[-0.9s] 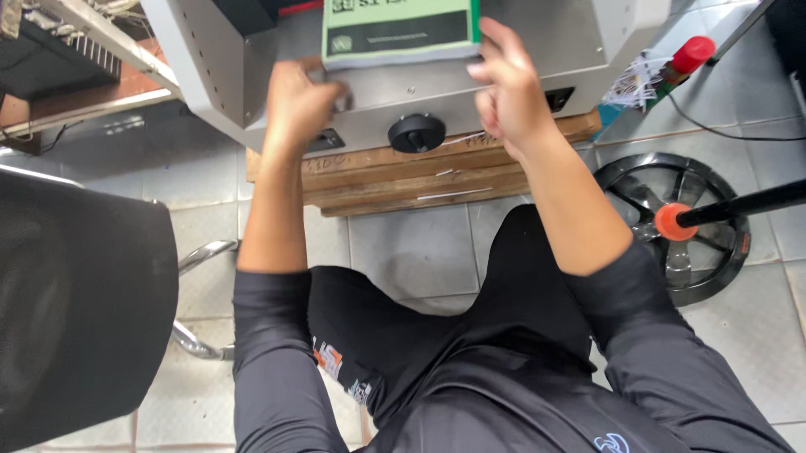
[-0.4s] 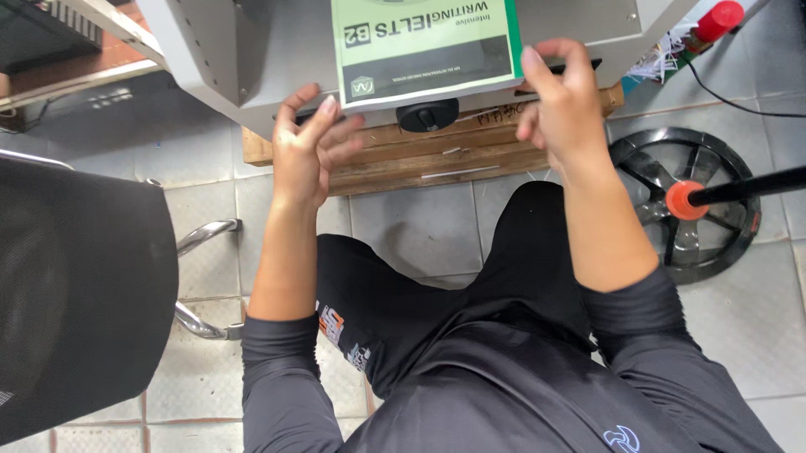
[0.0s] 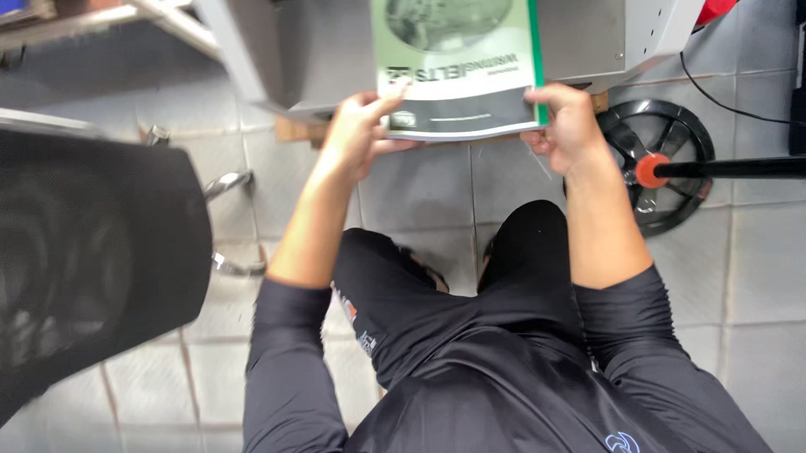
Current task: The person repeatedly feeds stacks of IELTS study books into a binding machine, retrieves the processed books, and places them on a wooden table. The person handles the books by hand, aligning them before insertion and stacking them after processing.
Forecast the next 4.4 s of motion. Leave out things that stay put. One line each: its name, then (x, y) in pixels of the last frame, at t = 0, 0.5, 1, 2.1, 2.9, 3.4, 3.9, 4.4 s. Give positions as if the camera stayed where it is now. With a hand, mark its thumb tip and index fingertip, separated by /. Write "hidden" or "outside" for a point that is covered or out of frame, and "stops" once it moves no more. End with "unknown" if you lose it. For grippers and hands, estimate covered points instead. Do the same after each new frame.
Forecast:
green IELTS Writing B2 book: (456, 53) (435, 199) outside outside outside outside outside outside
left hand: (398, 94)/(399, 97) (410, 313)/(367, 287) outside outside outside outside outside outside
right hand: (533, 87)/(523, 90) (526, 270)/(502, 267) outside outside outside outside outside outside

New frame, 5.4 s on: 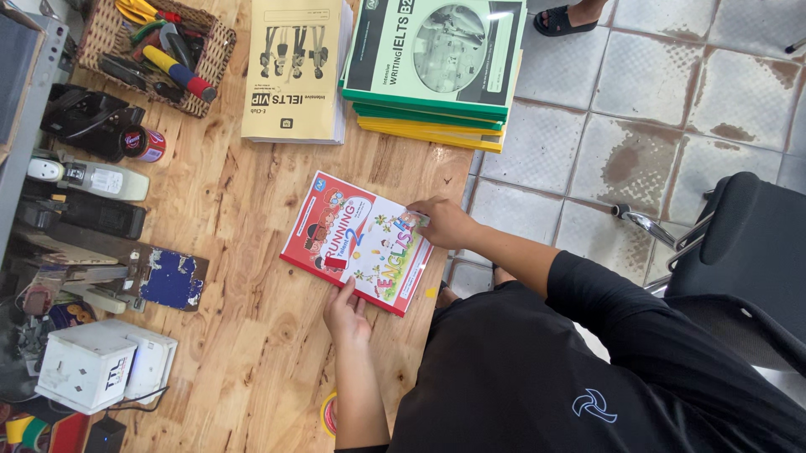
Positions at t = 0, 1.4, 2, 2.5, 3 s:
stack of red children's English books: (361, 242) (344, 233) (356, 241) (354, 243) (453, 334)
left hand: (351, 281)/(344, 273) (350, 264)/(328, 250) (366, 254)/(350, 246) (365, 257)/(350, 245) (423, 286)/(410, 263)
right hand: (419, 231)/(409, 208) (392, 221)/(384, 195) (399, 225)/(394, 205) (404, 232)/(401, 212) (498, 285)/(511, 241)

